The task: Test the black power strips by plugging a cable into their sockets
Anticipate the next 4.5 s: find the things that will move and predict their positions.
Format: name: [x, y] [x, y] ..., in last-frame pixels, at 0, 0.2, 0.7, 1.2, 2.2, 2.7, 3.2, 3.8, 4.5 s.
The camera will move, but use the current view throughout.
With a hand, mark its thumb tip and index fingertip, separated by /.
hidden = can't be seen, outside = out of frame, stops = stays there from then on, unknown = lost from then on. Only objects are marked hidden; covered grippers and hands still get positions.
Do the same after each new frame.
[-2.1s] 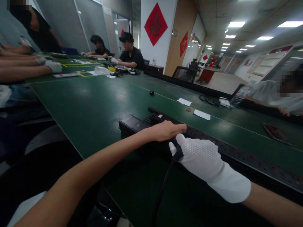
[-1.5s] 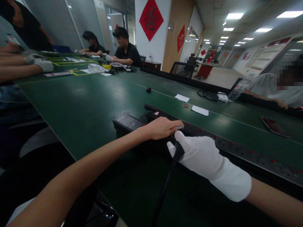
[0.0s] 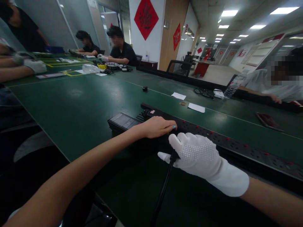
black power cable with plug: [174, 156] [175, 155] [176, 150] [176, 148] stops
left hand: [175, 127]/[176, 129] [175, 127]/[175, 129] [175, 134]/[172, 137] [175, 135]/[166, 138] [177, 132]/[164, 136] [175, 129]/[172, 136] [175, 130]/[170, 136] [176, 130]/[173, 137] [176, 131]/[170, 137]
right hand: [166, 149]/[174, 139] [170, 145]/[173, 142] [169, 146]/[173, 138] [167, 144]/[175, 135] [167, 148]/[180, 144] stops

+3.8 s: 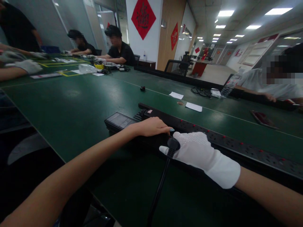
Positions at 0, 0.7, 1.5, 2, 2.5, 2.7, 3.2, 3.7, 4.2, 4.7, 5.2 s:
left hand: [173, 129]/[170, 135] [172, 130]/[167, 136] [170, 129]/[168, 133] [167, 130]/[167, 132] [166, 130]/[168, 131] [166, 130]/[168, 131] [165, 131]/[167, 132] [167, 130]/[165, 134] [167, 128]/[167, 132] [165, 127]/[167, 131] [164, 128]/[167, 131]

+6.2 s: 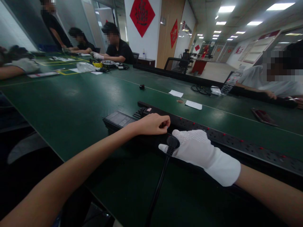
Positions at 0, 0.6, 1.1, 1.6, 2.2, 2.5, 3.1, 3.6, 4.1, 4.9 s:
left hand: [165, 129]/[167, 127] [166, 126]/[168, 124] [165, 127]/[168, 124] [165, 127]/[168, 124] [165, 127]/[168, 125] [166, 127]/[169, 124] [170, 127]/[162, 131] [169, 127]/[162, 130] [170, 128]/[161, 131] [169, 129]/[158, 132]

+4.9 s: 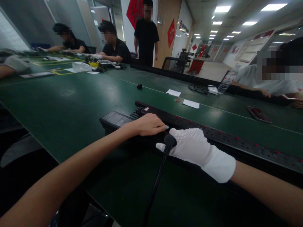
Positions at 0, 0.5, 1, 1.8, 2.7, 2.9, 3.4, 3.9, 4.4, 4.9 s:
black power cable with plug: [169, 143] [170, 143] [170, 142] [170, 143] [170, 142] [176, 142] [161, 127] [153, 138] [154, 137] [158, 132]
left hand: [167, 127]/[156, 131] [168, 128]/[156, 131] [167, 128]/[156, 131] [167, 128]/[157, 131] [166, 129]/[157, 132] [166, 128]/[159, 132] [157, 124]/[156, 127] [158, 125]/[154, 129] [158, 124]/[154, 129] [155, 120]/[150, 124]
right hand: [161, 144]/[175, 140] [160, 145]/[175, 140] [160, 145]/[175, 139] [160, 145]/[174, 139] [161, 142]/[168, 134] [165, 137]/[171, 134] [152, 128]/[157, 125] [147, 136]/[152, 130] [147, 136]/[153, 129] [148, 137]/[154, 125]

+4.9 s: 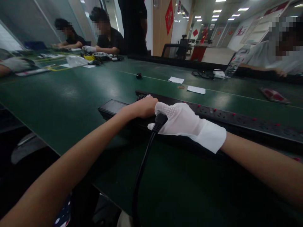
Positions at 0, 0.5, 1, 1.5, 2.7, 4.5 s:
black power cable with plug: [160, 121] [157, 126] [158, 126] [149, 122] [144, 109] [142, 118]
left hand: [156, 110]/[151, 115] [160, 115]/[154, 119] [162, 113]/[155, 118] [150, 106]/[145, 110] [147, 108]/[143, 112] [144, 112]/[142, 115]
right hand: [149, 125]/[155, 114] [149, 128]/[155, 119] [148, 127]/[156, 118] [144, 122]/[149, 111] [136, 111]/[144, 113] [136, 116]/[147, 113]

